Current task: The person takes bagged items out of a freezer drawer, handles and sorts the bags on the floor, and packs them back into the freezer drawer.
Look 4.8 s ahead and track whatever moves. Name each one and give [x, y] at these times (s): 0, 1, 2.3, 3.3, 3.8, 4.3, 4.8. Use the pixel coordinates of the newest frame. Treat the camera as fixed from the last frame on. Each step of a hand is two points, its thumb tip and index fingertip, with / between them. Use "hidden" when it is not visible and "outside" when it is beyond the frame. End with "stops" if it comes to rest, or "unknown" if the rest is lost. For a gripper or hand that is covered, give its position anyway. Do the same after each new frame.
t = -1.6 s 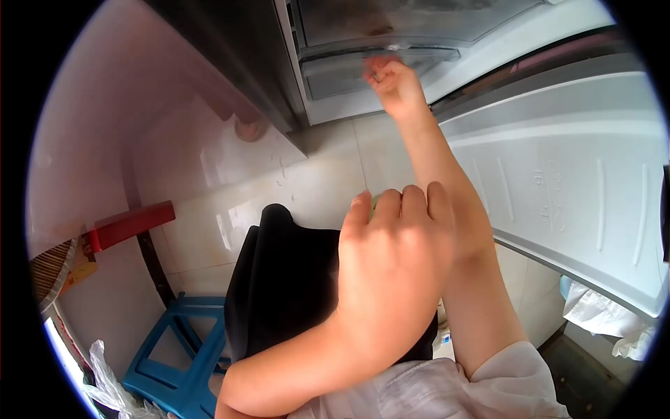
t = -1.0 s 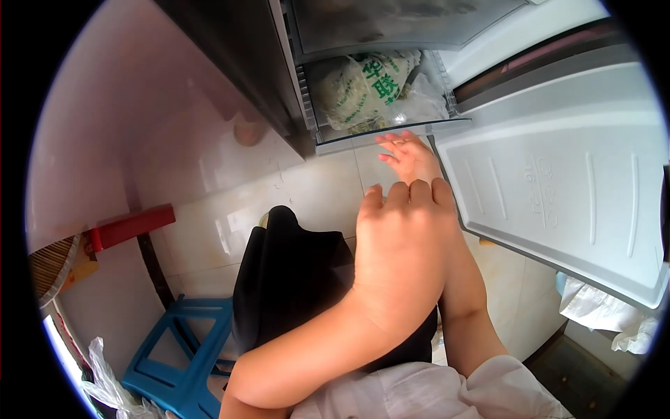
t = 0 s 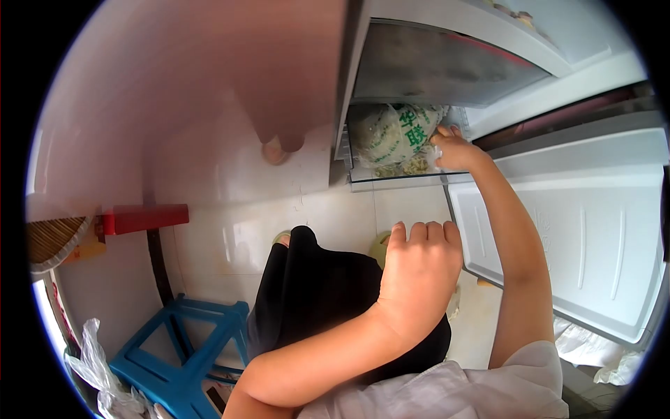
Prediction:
left hand: [429, 258]/[438, 238] [432, 263]/[440, 254] [416, 248]/[428, 228] [395, 250]/[391, 221] [398, 221]/[385, 206] [415, 221]/[396, 206] [411, 196]/[395, 190]
right hand: [438, 155]/[437, 141] [402, 172]/[401, 168] [420, 152]/[435, 128] [363, 134]/[357, 115] [392, 143]/[386, 120] [415, 181]/[414, 155] [427, 203]/[427, 176]

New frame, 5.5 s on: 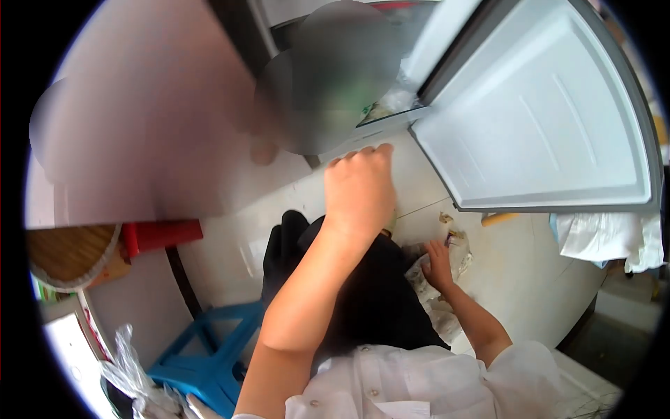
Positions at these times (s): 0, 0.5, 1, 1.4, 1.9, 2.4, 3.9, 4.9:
oblong clear bag of frozen greens: [423, 274] [423, 274] [423, 274] [423, 274] [423, 272] [425, 272] [422, 275] [446, 231]
left hand: [379, 170]/[386, 152] [429, 160]/[432, 148] [422, 172]/[425, 162] [452, 198]/[457, 185] [425, 196]/[428, 185] [430, 199]/[434, 185] [421, 195]/[422, 180] [428, 195]/[425, 173]
right hand: [426, 264]/[427, 245] [438, 303]/[442, 289] [448, 331]/[448, 325] [433, 291]/[436, 286] [425, 292]/[424, 290] [427, 292]/[426, 291] [430, 285]/[431, 286] [472, 248]/[469, 247]

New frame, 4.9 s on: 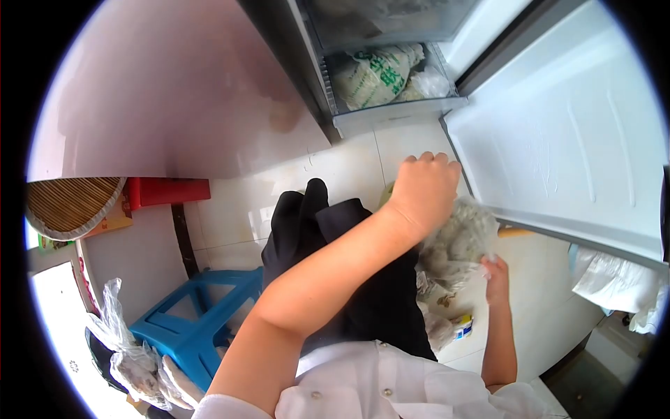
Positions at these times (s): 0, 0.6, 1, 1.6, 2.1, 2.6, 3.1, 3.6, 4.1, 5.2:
oblong clear bag of frozen greens: [461, 237] [407, 79] [367, 72] [372, 83] [381, 60] [463, 118] [490, 133] [496, 170] [460, 273] [439, 267]
left hand: [449, 195]/[449, 169] [466, 127]/[476, 109] [443, 110]/[452, 90] [452, 111]/[460, 92] [444, 114]/[443, 91] [393, 78]/[456, 102] [440, 119]/[470, 129] [492, 187]/[474, 147] [477, 178]/[460, 140] [405, 108]/[405, 85]
right hand: [484, 260]/[481, 258] [453, 69]/[441, 81] [410, 49]/[419, 70] [391, 93]/[370, 64] [415, 71]/[396, 37] [486, 146]/[496, 108] [519, 188]/[571, 156] [523, 188]/[493, 169] [466, 283]/[462, 272] [435, 90]/[426, 71]

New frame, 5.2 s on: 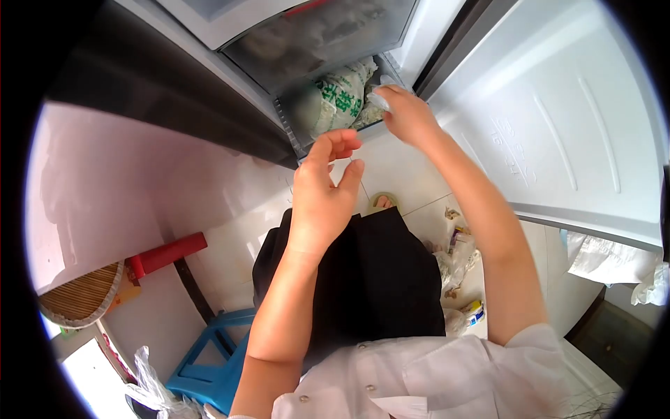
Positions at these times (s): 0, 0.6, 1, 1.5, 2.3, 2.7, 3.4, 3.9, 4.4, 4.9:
white bag with green lettering: [337, 98] [337, 98] [337, 98] [337, 98] [342, 90] [342, 90] [337, 85] stops
knotted clear bag of chopped green beans: [375, 107] [365, 109] [375, 110] [371, 112] [365, 112] [363, 111] stops
left hand: [356, 161]/[352, 134] [326, 168]/[320, 145] [340, 170]/[333, 148] [357, 143]/[332, 119] [352, 103]/[340, 66] [348, 109]/[355, 79] [331, 104]/[343, 96] [327, 104]/[336, 93] stops
right hand: [391, 110]/[378, 92] [378, 110]/[384, 99] [388, 96]/[390, 91] [389, 99]/[391, 98] [389, 99]/[393, 100] [383, 95]/[387, 98] [382, 98]/[388, 100] [379, 118]/[380, 112] [376, 89]/[379, 88] [369, 82]/[370, 92]

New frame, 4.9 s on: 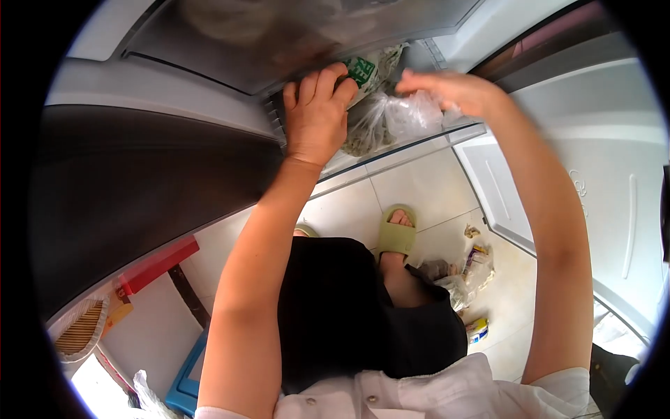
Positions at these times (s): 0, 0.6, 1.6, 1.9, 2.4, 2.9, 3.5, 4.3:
white bag with green lettering: [355, 78] [356, 74] [356, 72] [357, 70] [357, 65] [356, 63] [343, 77] [343, 77]
knotted clear bag of chopped green beans: [385, 124] [383, 124] [382, 113] [376, 118] [384, 107] [391, 81] [432, 96] [578, 315]
left hand: [340, 111]/[352, 94] [341, 111]/[353, 95] [338, 107]/[347, 96] [338, 104]/[350, 93] [341, 94]/[355, 86] [338, 90]/[353, 79] [390, 89]/[374, 79] [578, 302]/[582, 281]
right hand: [403, 80]/[401, 91] [417, 99]/[413, 99] [410, 78]/[411, 79] [405, 133]/[410, 92] [402, 81]/[388, 71] [426, 57]/[421, 39] [427, 27]/[416, 17] unknown

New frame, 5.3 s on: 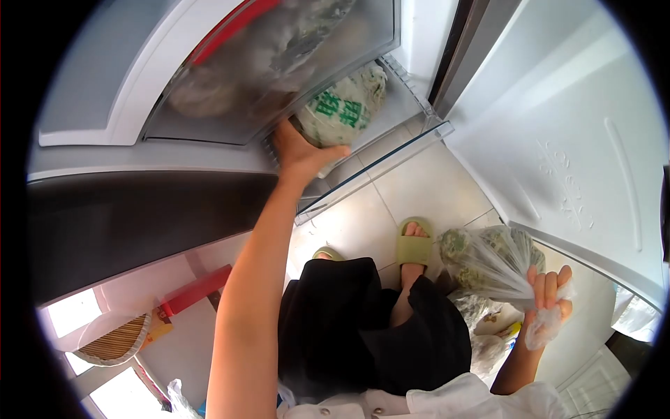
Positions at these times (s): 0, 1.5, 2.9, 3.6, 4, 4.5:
white bag with green lettering: [341, 107] [354, 138] [337, 149] stops
knotted clear bag of chopped green beans: [492, 264] [486, 266] [323, 157] [336, 137] [366, 115] [377, 119]
left hand: [343, 147]/[292, 107] [383, 144]/[379, 114] [329, 222]/[323, 181] [341, 152]/[320, 147] [353, 122]/[339, 107] [352, 99]/[337, 90]
right hand: [563, 297]/[560, 291] [552, 294]/[556, 290] [392, 35]/[389, 50] [370, 110]/[374, 81] [376, 148]/[393, 99] [368, 112]/[386, 94]

